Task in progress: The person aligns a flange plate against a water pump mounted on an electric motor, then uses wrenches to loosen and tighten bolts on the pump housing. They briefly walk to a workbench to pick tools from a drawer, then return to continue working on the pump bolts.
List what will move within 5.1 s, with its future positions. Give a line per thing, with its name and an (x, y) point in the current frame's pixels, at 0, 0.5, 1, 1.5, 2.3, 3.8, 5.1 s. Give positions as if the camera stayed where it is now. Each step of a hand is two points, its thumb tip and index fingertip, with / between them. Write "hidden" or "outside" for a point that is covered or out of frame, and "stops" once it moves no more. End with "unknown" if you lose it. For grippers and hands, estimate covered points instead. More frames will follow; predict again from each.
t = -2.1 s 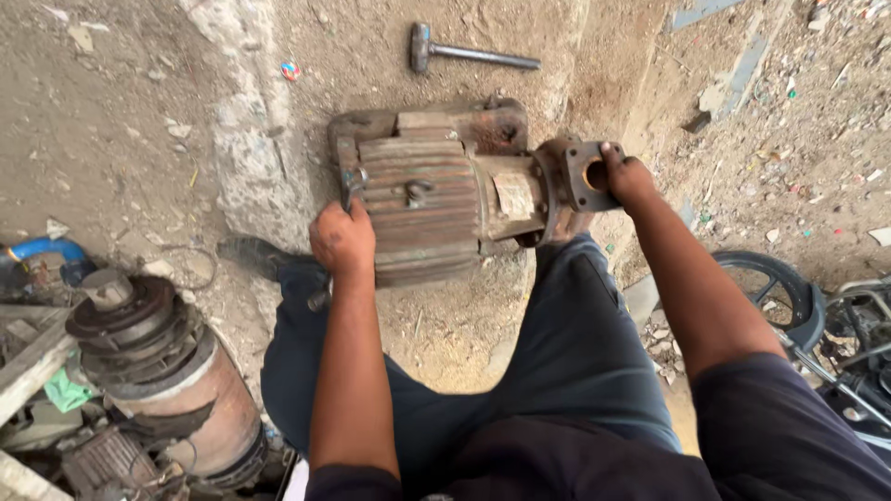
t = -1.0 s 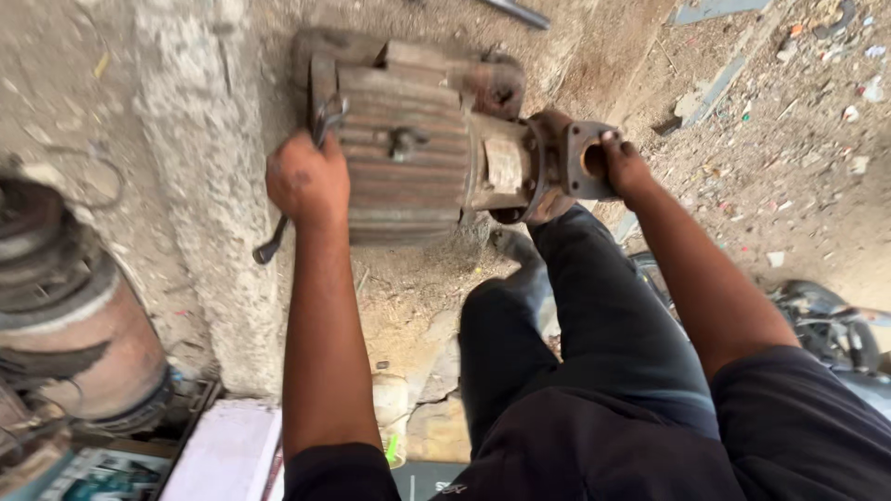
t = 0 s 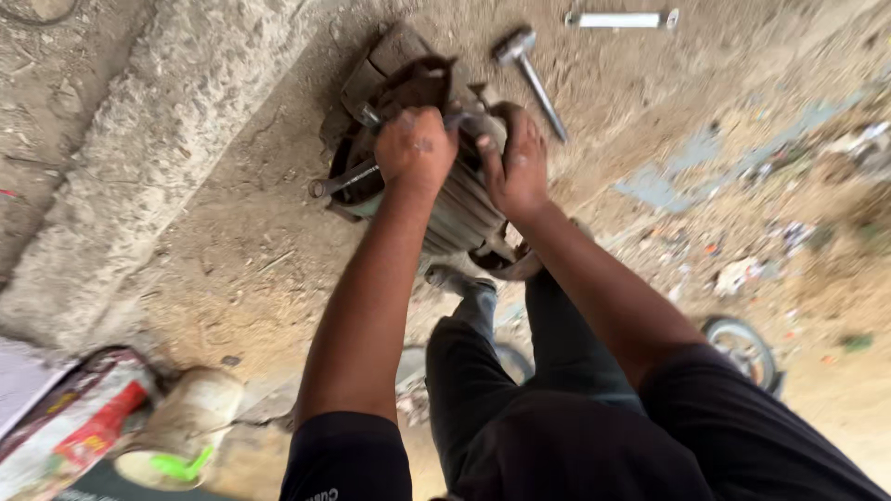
double-ended metal ring wrench: (386, 157) (375, 221) (472, 255) (493, 219) (467, 213) (465, 249) hidden
left hand: (458, 121)/(435, 126) (436, 178)/(390, 163) (473, 263)/(482, 260) (494, 227)/(490, 213) (495, 218)/(479, 208) (509, 194)/(505, 165) (490, 202)/(492, 189)
right hand: (483, 141)/(499, 118) (525, 89)/(529, 101) (528, 34)/(524, 16) (524, 270)/(495, 258) (458, 238)/(449, 235) (470, 256)/(468, 248) unknown

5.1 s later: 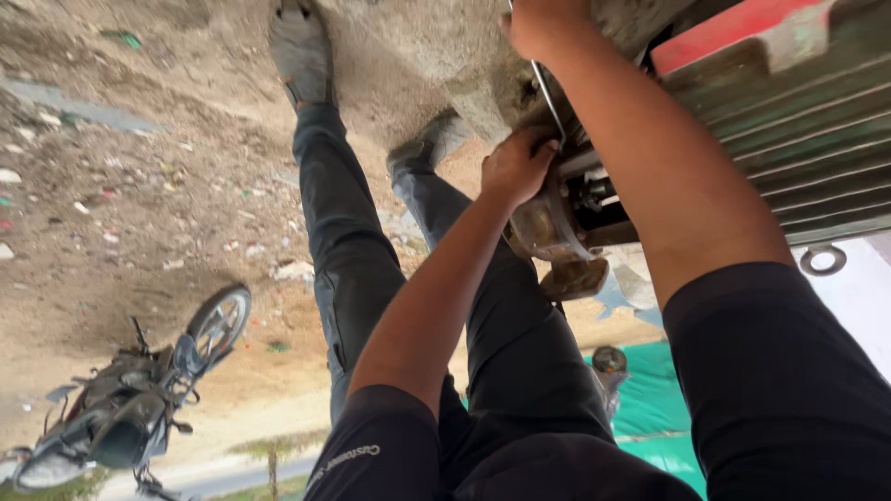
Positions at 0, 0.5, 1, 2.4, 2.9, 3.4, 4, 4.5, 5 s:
double-ended metal ring wrench: hidden hidden hidden (572, 166) (560, 134) (541, 117) hidden hidden (517, 109)
left hand: (555, 143)/(554, 130) (548, 146)/(553, 123) (547, 120)/(548, 96) (577, 161)/(585, 143) (577, 152)/(583, 137) (564, 155)/(565, 145) (516, 145)/(552, 159) (501, 171)/(526, 189) (452, 52)/(510, 58)

